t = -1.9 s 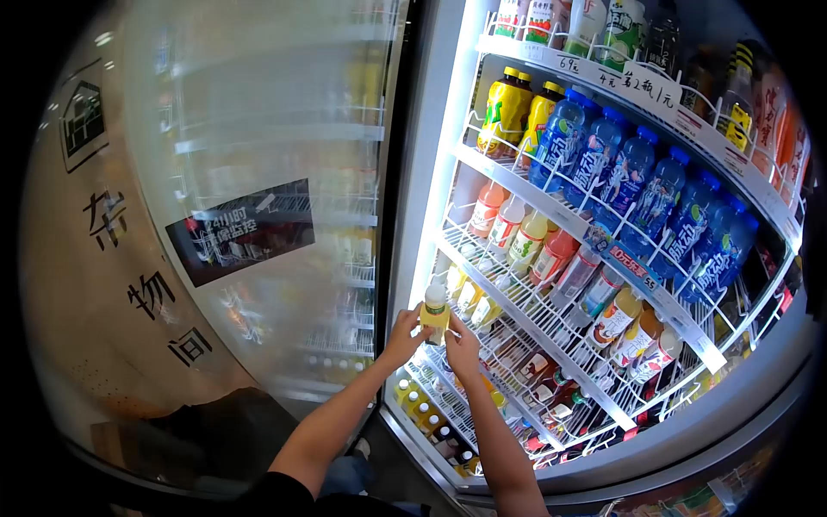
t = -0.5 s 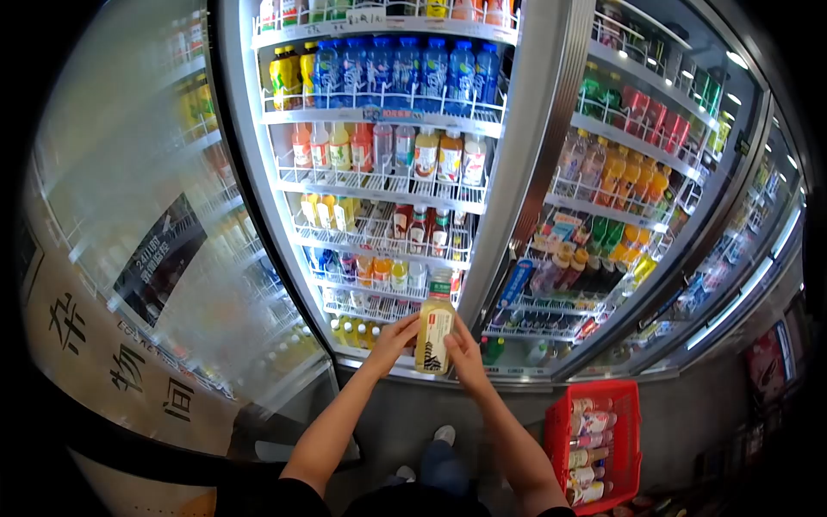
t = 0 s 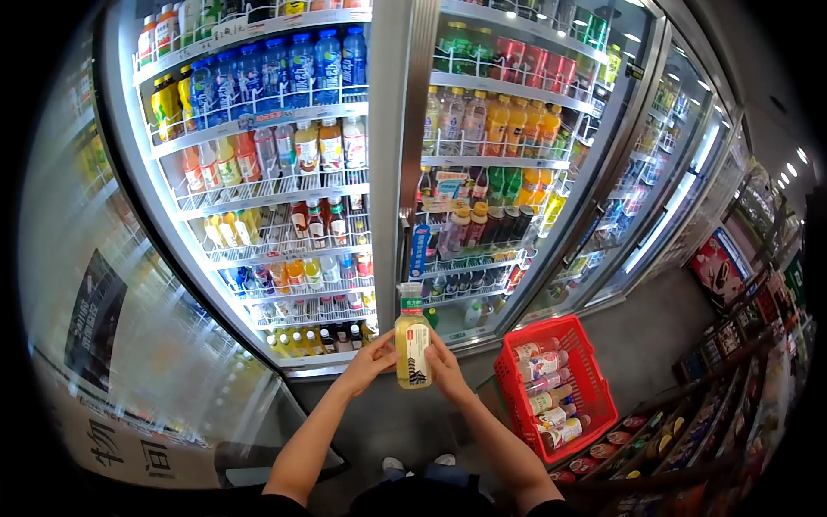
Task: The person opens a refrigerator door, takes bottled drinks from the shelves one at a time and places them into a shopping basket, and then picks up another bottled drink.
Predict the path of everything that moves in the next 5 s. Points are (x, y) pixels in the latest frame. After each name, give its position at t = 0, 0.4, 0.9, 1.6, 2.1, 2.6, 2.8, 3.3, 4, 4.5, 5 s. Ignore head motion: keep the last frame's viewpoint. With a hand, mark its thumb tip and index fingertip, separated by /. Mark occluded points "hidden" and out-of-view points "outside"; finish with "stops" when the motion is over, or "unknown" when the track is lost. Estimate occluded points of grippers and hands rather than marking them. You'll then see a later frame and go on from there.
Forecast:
glass refrigerator door: (110, 304) (110, 304) (110, 304) (110, 304) (110, 304) (110, 304) (110, 304) (110, 304) (110, 304) (283, 164) (274, 172)
yellow tea bottle with white cap: (412, 341) (466, 349) (543, 354) (566, 373) (559, 392) stops
left hand: (397, 354)/(396, 333) (462, 361)/(457, 336) (542, 361)/(540, 342) (566, 371)/(569, 363) (559, 388)/(555, 386) (552, 387)/(552, 384) (557, 372)/(560, 370) (527, 352)/(531, 351) (396, 271)/(389, 266) (382, 219)/(394, 242) (383, 219)/(383, 241)
right hand: (426, 349)/(426, 325) (479, 359)/(485, 336) (552, 364)/(562, 347) (575, 373)/(587, 368) (564, 390)/(576, 392) (560, 396)/(570, 394) (576, 396)/(582, 392) (567, 365)/(562, 358) (479, 295)/(468, 291) (438, 260)/(426, 259) (437, 276)/(425, 276)

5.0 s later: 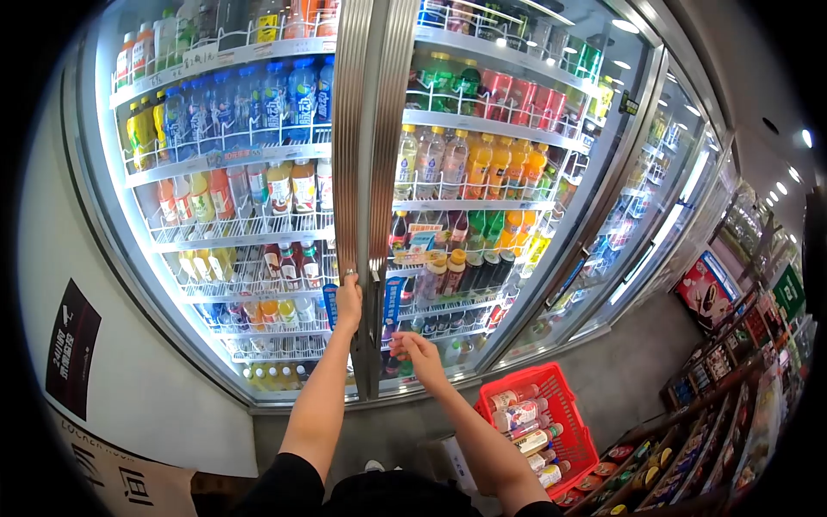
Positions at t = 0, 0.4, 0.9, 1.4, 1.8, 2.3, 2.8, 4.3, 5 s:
glass refrigerator door: (233, 226) (227, 241) (212, 308) (83, 340) stops
left hand: (351, 273)/(352, 297) (350, 309)/(355, 335) (325, 409)/(338, 428) (359, 448)/(362, 448) (303, 411)/(317, 414) (243, 440)/(261, 443) (247, 364)/(259, 371) (264, 275)/(272, 277) (273, 254)/(281, 255)
right hand: (406, 338)/(394, 336) (407, 341)/(394, 340) (383, 398)/(369, 398) (366, 423)/(352, 422) (362, 401)/(348, 401) (331, 396)/(318, 397) (315, 367)/(305, 365) (303, 280)/(301, 276) (293, 270)/(296, 255)

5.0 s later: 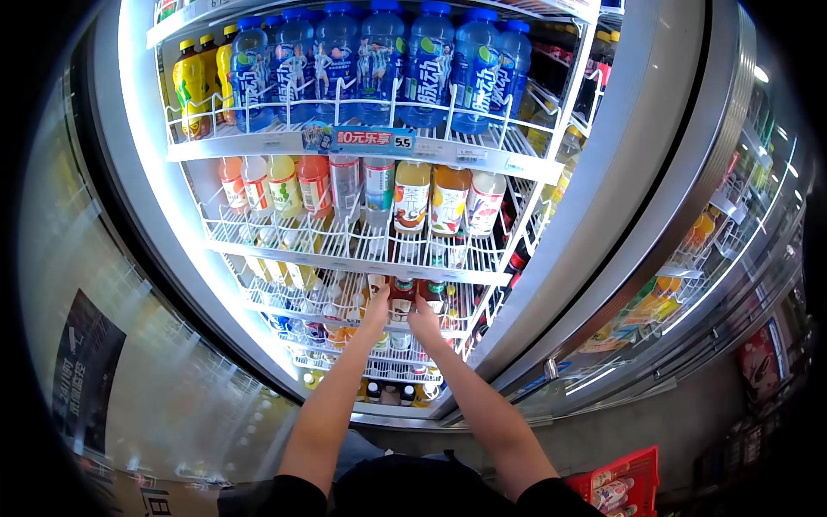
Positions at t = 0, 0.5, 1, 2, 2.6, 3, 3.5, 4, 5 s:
red tea bottle with white cap: (402, 296) (403, 300) (382, 352) (476, 482) outside outside outside outside outside
left hand: (386, 286)/(394, 285) (398, 316)/(391, 292) (397, 366)/(371, 343) (456, 493)/(465, 469) outside outside outside outside outside
right hand: (412, 313)/(416, 289) (416, 326)/(416, 299) (416, 367)/(406, 349) (478, 507)/(487, 482) outside outside outside outside outside/(621, 516)

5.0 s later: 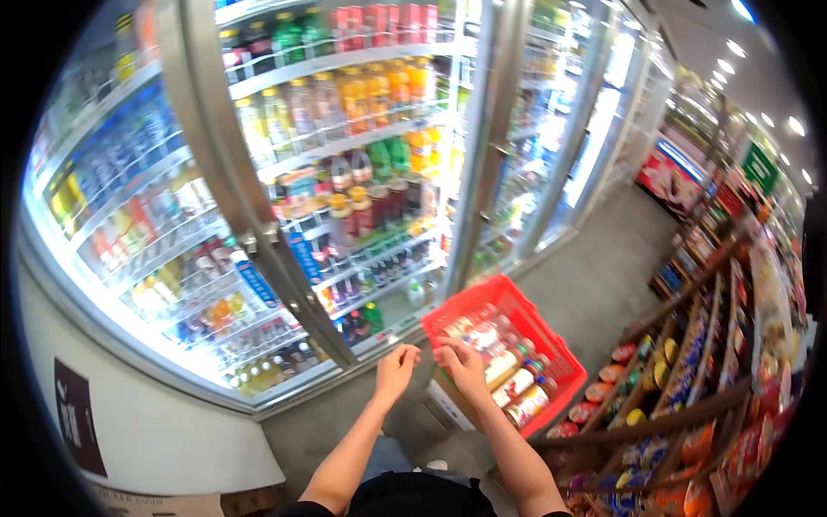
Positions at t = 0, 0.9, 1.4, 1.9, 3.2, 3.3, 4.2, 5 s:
glass refrigerator door: (149, 265) (136, 227) (142, 238) (144, 253) (129, 297) (128, 306) (79, 411) (79, 411)
left hand: (412, 350)/(417, 352) (243, 249)/(263, 262) (248, 246)/(253, 268) (245, 277)/(254, 303) (228, 364)/(244, 349) (231, 376)/(242, 361) (200, 373)/(216, 366) (192, 291)/(207, 288)
right hand: (447, 348)/(440, 340) (301, 275)/(294, 277) (295, 283)/(288, 286) (318, 308)/(309, 312) (298, 353)/(288, 355) (293, 358)/(282, 360) (260, 348)/(254, 352) (237, 267)/(238, 263)

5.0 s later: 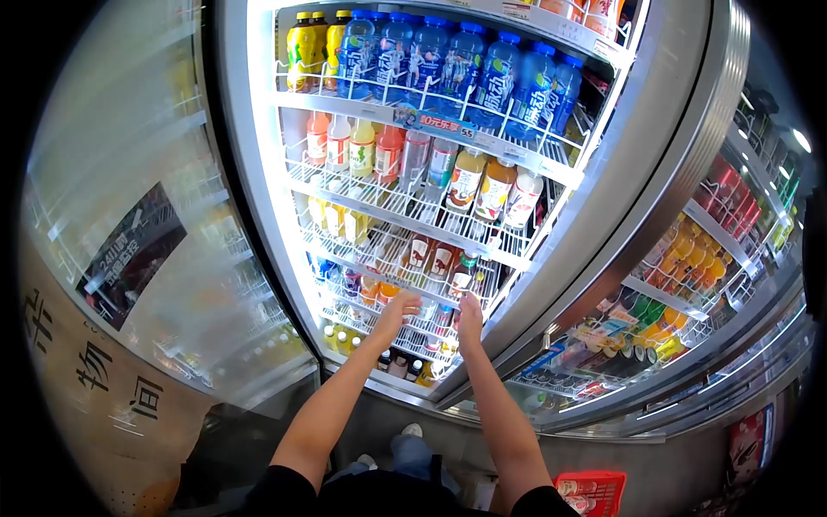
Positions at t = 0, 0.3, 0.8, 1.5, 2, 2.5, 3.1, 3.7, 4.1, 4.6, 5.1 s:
dark brown tea bottle with white cap: (461, 277) (463, 272) (459, 276) (443, 320) (487, 420) (549, 476) outside outside outside stops
left hand: (405, 292)/(420, 299) (443, 259)/(445, 262) (447, 277)/(450, 274) (434, 335)/(430, 311) (474, 421)/(482, 402) (546, 485)/(556, 463) outside outside outside outside outside
right hand: (462, 301)/(463, 293) (469, 281)/(480, 270) (468, 286)/(471, 269) (450, 341)/(465, 316) (488, 443)/(520, 414) (553, 495)/(580, 478) outside outside outside outside outside

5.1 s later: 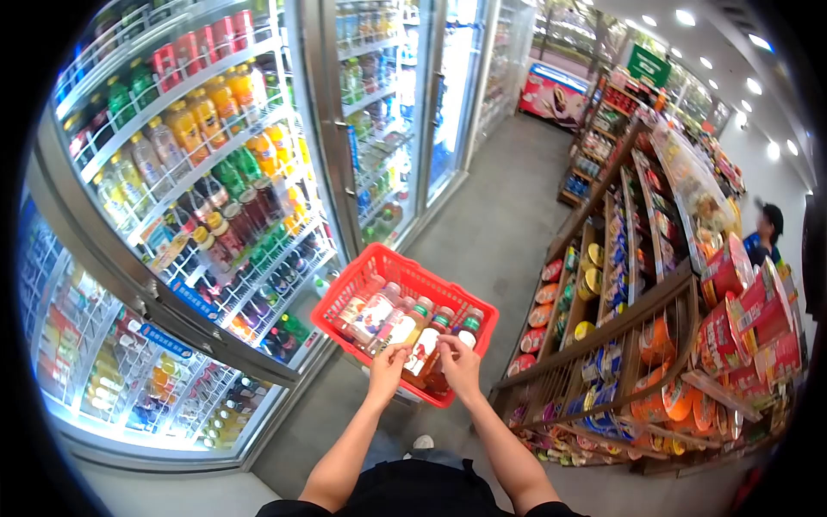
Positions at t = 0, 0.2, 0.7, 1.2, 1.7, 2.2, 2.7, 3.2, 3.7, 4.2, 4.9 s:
glass refrigerator door: (129, 368) (129, 368) (129, 368) (129, 368) (57, 333) (61, 343) (62, 362) (68, 394) hidden hidden hidden
left hand: (403, 349)/(409, 345) (356, 344)/(363, 338) (207, 348)/(211, 340) (145, 332)/(153, 326) (140, 310)/(155, 326) (143, 315)/(161, 325) (156, 352)/(177, 359) (176, 435)/(196, 434) outside (167, 516)/(174, 512) (107, 455)/(114, 451)
right hand: (446, 342)/(444, 336) (386, 338)/(382, 332) (240, 317)/(235, 315) (191, 319)/(188, 318) (178, 308)/(175, 311) (193, 336)/(189, 338) (193, 350)/(188, 353) (216, 396)/(210, 398) (213, 505)/(216, 505) outside (118, 441)/(116, 442)

